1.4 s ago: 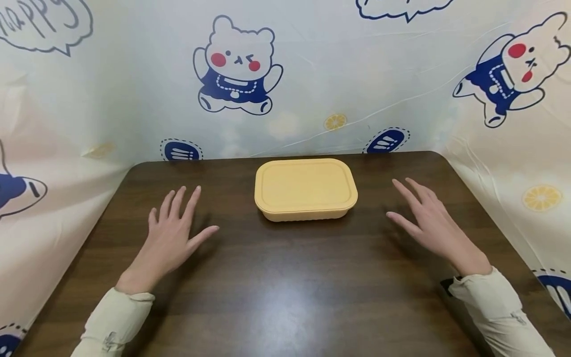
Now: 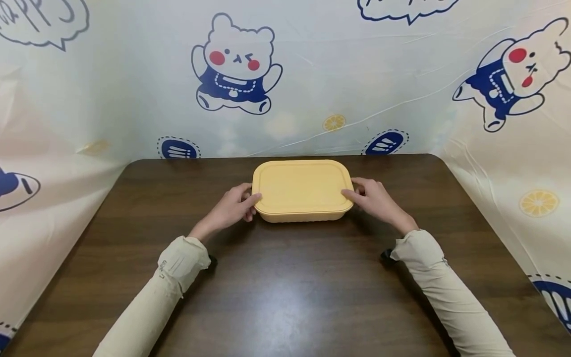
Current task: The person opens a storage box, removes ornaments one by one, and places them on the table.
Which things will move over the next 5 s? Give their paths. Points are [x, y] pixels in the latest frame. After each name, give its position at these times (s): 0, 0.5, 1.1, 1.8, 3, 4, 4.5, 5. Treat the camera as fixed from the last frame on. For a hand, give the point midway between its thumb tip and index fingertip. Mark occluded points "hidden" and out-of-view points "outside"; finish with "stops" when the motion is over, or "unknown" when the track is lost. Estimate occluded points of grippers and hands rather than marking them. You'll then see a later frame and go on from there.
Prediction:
yellow plastic box lid: [302, 186] [303, 185] [303, 181] [303, 191] [309, 259] stops
left hand: [252, 191] [251, 190] [249, 185] [246, 198] [246, 265] [246, 255] [245, 226] [250, 193]
right hand: [337, 186] [338, 184] [340, 181] [346, 193] [356, 260] [348, 256] [345, 216] [328, 183]

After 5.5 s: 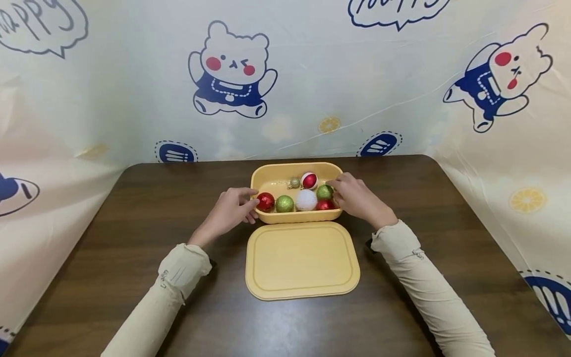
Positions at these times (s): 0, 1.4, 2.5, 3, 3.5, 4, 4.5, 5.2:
green glitter ball ornament: [325, 193] [327, 199] [343, 176] [355, 172] [359, 182] [364, 191] stops
right hand: [322, 192] [311, 199] [331, 168] [345, 167] [348, 178] [349, 177] [348, 171] [315, 187]

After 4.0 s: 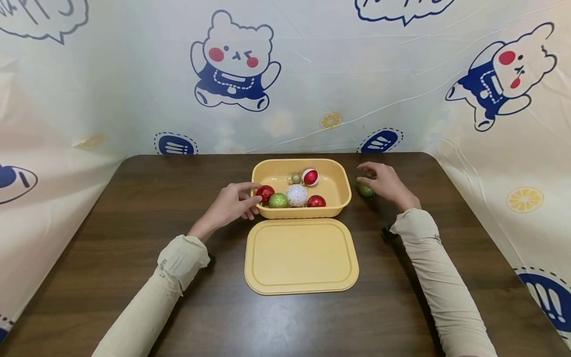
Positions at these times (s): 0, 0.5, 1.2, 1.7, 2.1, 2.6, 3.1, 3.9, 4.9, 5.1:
shiny red ball ornament: [317, 202] [317, 202] [317, 202] [313, 202] [312, 201] [312, 202] [315, 199] [338, 182] [390, 170] [390, 176]
right hand: [350, 173] [349, 167] [316, 183] [302, 202] [301, 202] [301, 201] [305, 195] [329, 176] [382, 164] [383, 170]

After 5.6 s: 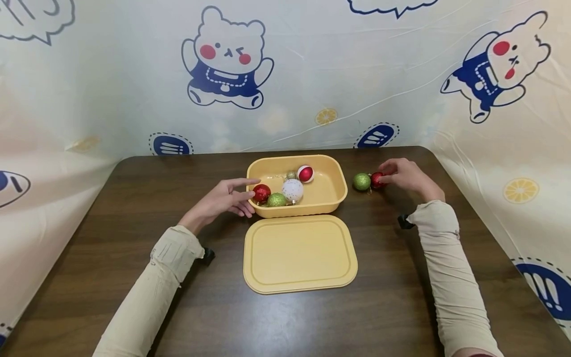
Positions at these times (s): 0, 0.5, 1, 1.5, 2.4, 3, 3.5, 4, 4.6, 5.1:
small dark red ball ornament: hidden hidden hidden hidden hidden hidden hidden [304, 188] [317, 179] [330, 181]
right hand: [371, 174] [373, 172] [342, 170] [294, 191] [270, 193] [274, 200] [279, 200] [291, 191] [304, 182] [318, 183]

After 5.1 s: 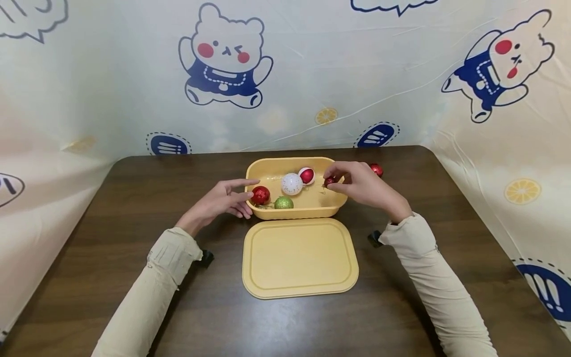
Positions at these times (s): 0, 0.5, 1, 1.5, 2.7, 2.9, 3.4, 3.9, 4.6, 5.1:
small dark red ball ornament: [330, 181] [361, 178] [381, 176] [384, 184] [375, 185] stops
right hand: [319, 183] [349, 177] [376, 174] [376, 183] [372, 184] [371, 179] [348, 177] [314, 178] [297, 185] [284, 195]

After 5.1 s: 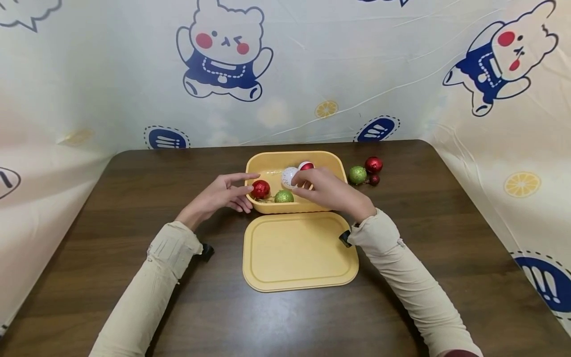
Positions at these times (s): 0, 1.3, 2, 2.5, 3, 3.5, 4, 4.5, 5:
green glitter ball ornament: [284, 197] [284, 197] [287, 195] [296, 190] [302, 185] [305, 182] [308, 182] [313, 184] [334, 182]
right hand: [284, 190] [276, 193] [278, 192] [286, 187] [292, 181] [295, 178] [298, 179] [305, 182] [326, 179]

